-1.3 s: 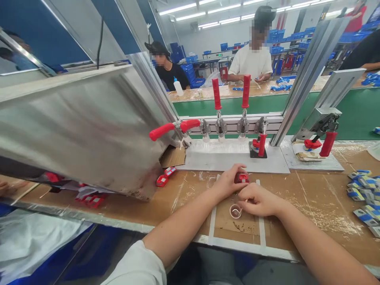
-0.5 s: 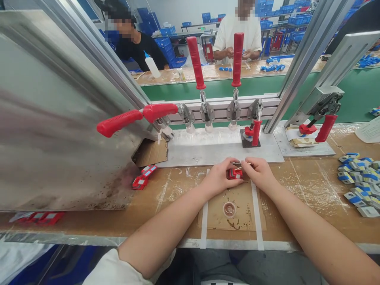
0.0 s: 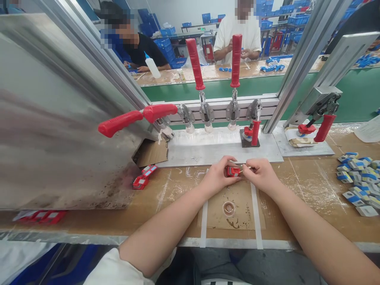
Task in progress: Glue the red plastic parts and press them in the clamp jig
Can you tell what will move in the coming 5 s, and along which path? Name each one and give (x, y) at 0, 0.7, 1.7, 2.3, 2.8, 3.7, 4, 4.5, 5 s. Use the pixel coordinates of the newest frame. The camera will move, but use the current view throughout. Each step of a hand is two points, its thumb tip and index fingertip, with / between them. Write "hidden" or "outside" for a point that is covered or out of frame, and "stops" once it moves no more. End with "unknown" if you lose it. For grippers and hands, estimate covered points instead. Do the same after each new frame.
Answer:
red plastic toy car shell: (232, 171) (232, 171) (233, 170) (232, 171) (234, 168) (228, 167) stops
thin wooden glue stick: (242, 167) (234, 206) (239, 166) (241, 171) (233, 204) stops
small blue and white gearbox: hidden hidden hidden hidden hidden hidden (281, 170) (243, 155) (234, 165)
left hand: (241, 180)/(236, 163) (240, 181)/(238, 165) (241, 181)/(238, 165) (241, 181)/(238, 165) (240, 176)/(236, 161) (238, 172)/(234, 158) (236, 171)/(233, 157) (238, 178)/(232, 155) (240, 178)/(235, 156)
right hand: (245, 167)/(258, 173) (232, 206)/(247, 204) (241, 163)/(252, 173) (244, 168)/(253, 174) (231, 197)/(248, 201) (339, 175)/(335, 172) (284, 173)/(278, 161) (245, 158)/(243, 148) (240, 170)/(229, 161)

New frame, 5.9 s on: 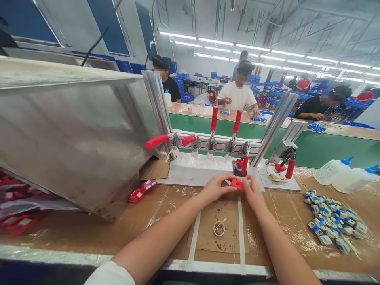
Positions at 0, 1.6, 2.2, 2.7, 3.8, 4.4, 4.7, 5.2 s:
red plastic toy car shell: (237, 184) (239, 160) stops
red plastic toy car shell: (148, 184) (148, 184) (148, 184) (168, 182) (220, 191) (223, 194) (224, 195) (224, 199)
thin wooden glue stick: (221, 225) (221, 225) (221, 225) (224, 225) (231, 202) (230, 193) (231, 197) (233, 195)
short red toggle clamp lever: (245, 165) (251, 160) (245, 164) stops
left hand: (237, 189)/(237, 180) (240, 163)/(239, 158) (228, 176)/(230, 170) (170, 187)/(172, 180) (223, 180)/(228, 191) (226, 182)/(224, 197) (227, 184)/(228, 197) (228, 186)/(225, 202)
right hand: (244, 177)/(245, 181) (254, 171)/(251, 170) (235, 178)/(237, 178) (222, 223)/(236, 223) (236, 197)/(246, 207) (234, 192)/(242, 203) (236, 194)/(245, 202) (239, 193)/(249, 202)

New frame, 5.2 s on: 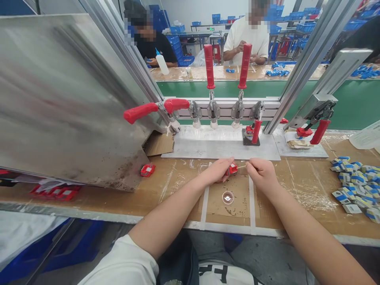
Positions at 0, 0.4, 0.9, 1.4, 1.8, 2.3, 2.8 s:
red plastic toy car shell: (232, 169) (232, 169) (230, 166) (230, 164) (229, 163) (227, 160) (233, 160)
thin wooden glue stick: (241, 167) (239, 167) (232, 195) stops
small blue and white gearbox: hidden hidden hidden hidden (346, 163) (246, 161) (239, 163)
left hand: (235, 157)/(233, 173) (234, 157)/(233, 173) (232, 154)/(236, 168) (234, 154)/(235, 166) (233, 154)/(235, 163) (226, 151)/(233, 156) (232, 161)/(233, 157)
right hand: (248, 164)/(259, 174) (244, 167)/(255, 177) (236, 188)/(251, 193) (302, 162)/(302, 166) (337, 164)/(336, 160) (246, 165)/(242, 157) (235, 165)/(234, 160)

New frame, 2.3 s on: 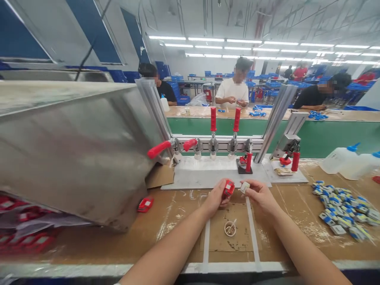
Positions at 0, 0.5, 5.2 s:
red plastic toy car shell: (229, 188) (233, 187) (285, 160)
left hand: (227, 179)/(232, 184) (233, 188)/(233, 185) unknown
right hand: (245, 191)/(241, 184) (236, 192)/(234, 188) (295, 155)/(302, 148)

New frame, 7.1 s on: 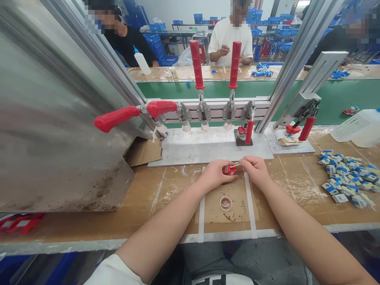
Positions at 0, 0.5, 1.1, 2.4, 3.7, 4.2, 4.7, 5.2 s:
red plastic toy car shell: (229, 169) (228, 168) (229, 167) (229, 168) (231, 163) (231, 166) (227, 168) (239, 162)
thin wooden glue stick: (236, 165) (237, 167) (229, 203) (236, 165) (226, 201) stops
small blue and white gearbox: hidden hidden hidden hidden (271, 161) (246, 159) (236, 167) hidden
left hand: (238, 178)/(235, 173) (237, 174)/(236, 165) (236, 175)/(237, 164) (237, 174)/(237, 165) (238, 173)/(235, 161) (229, 158)/(235, 162) (231, 155)/(230, 169) (238, 165)/(235, 160)
right hand: (240, 160)/(250, 170) (242, 164)/(255, 173) (231, 195)/(247, 194) (243, 162)/(254, 172) (276, 164)/(267, 160) (248, 163)/(242, 158) (240, 170)/(233, 162) (235, 164)/(233, 163)

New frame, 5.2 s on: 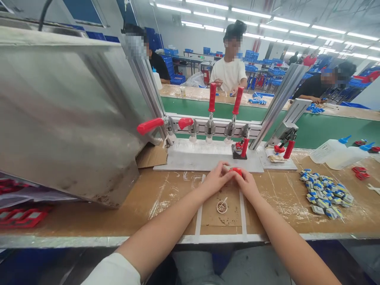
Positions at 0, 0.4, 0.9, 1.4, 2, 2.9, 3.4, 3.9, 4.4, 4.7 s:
red plastic toy car shell: (236, 172) (236, 172) (231, 167) (239, 151) (238, 147) (236, 153) (239, 153) (240, 150) (236, 149) (237, 148)
short red toggle clamp lever: (245, 147) (245, 147) (245, 147) (245, 147) (257, 142) (255, 144) (255, 144) (255, 144) (255, 141) (259, 134)
left hand: (235, 173)/(232, 170) (238, 178)/(238, 167) (237, 169)/(231, 162) (250, 153)/(244, 151) (243, 149)/(241, 146) (239, 149)/(237, 153) (242, 149)/(238, 155) (240, 148)/(234, 149) (243, 152)/(237, 147) (241, 152)/(239, 145)
right hand: (232, 173)/(230, 173) (236, 169)/(233, 177) (249, 158)/(245, 165) (265, 154)/(264, 151) (258, 165)/(262, 142) (243, 157)/(244, 152) (242, 159)/(242, 154) (241, 159)/(240, 147) (255, 149)/(252, 137) (263, 136)/(256, 130)

